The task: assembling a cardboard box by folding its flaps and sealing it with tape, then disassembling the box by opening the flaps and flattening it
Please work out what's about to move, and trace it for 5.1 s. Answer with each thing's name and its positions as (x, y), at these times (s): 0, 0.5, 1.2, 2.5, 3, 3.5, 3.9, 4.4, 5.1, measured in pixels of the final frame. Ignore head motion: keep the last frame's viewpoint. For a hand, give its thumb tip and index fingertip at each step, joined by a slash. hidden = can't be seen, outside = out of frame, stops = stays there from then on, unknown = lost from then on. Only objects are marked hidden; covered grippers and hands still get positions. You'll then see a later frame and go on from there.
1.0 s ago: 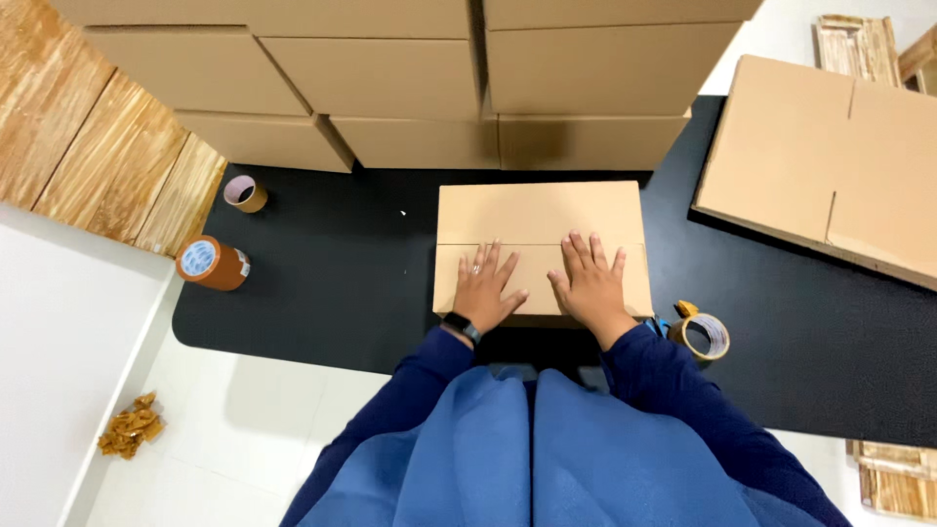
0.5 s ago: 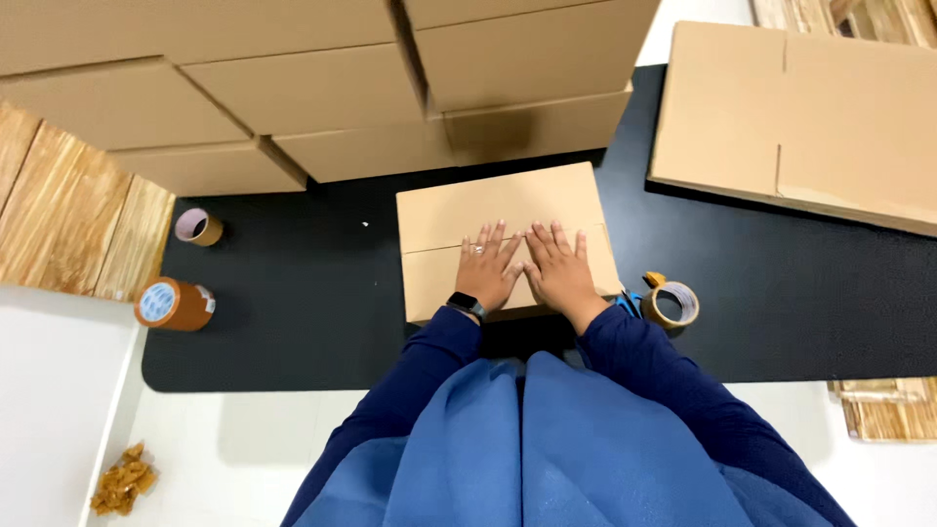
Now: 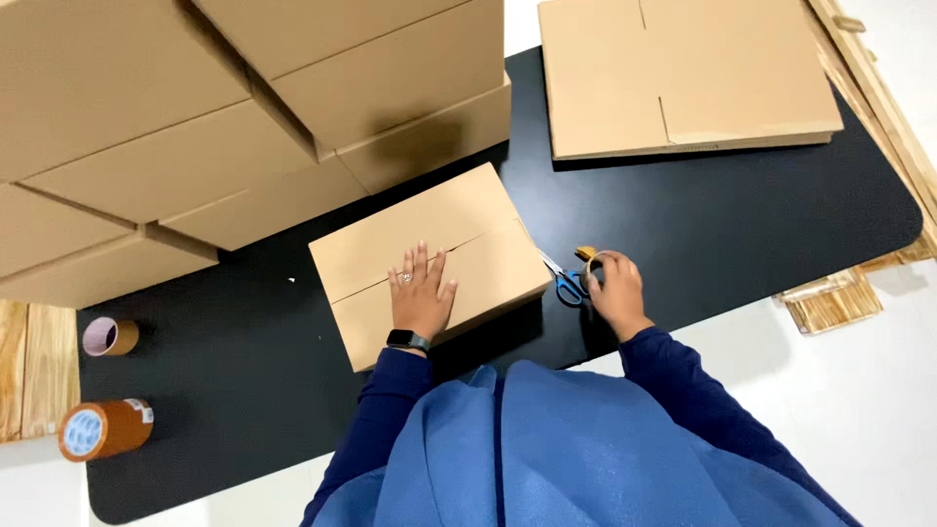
tan packing tape roll: (600, 274) (601, 238) (424, 266) (430, 266) (433, 266) (432, 266) stops
small crumpled tape scrap: (586, 253) (580, 215) (411, 239) (583, 233) (599, 256) stops
left hand: (456, 283)/(444, 253) (455, 283)/(442, 253) (443, 275)/(425, 251) (443, 288)/(437, 273) (442, 288)/(436, 275) unknown
right hand: (586, 278)/(596, 259) (593, 260)/(603, 256) (441, 288)/(444, 278) (588, 239)/(593, 235) (604, 260)/(618, 251) (605, 265)/(605, 257) (613, 256)/(615, 244) (440, 273)/(443, 235) (438, 264)/(439, 264)

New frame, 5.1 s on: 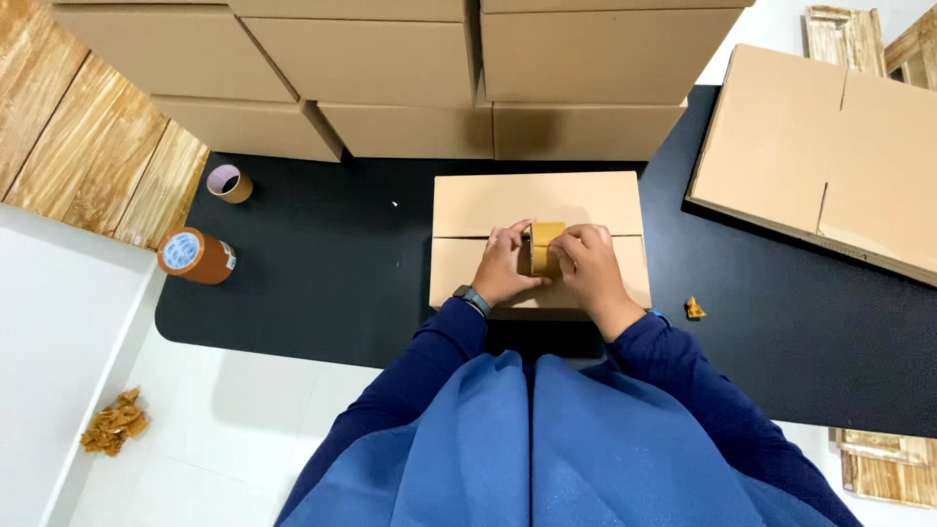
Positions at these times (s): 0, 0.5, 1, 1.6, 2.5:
tan packing tape roll: (546, 249) (541, 259) (523, 257) (490, 242) (462, 229)
left hand: (545, 282)/(525, 251) (551, 284)/(530, 234) (524, 258)/(505, 225) (464, 223)/(461, 226) (428, 236)/(425, 233)
right hand: (553, 247)/(555, 247) (555, 243)/(557, 245) (520, 232)/(512, 228) (497, 280)/(497, 233) (471, 242)/(467, 192)

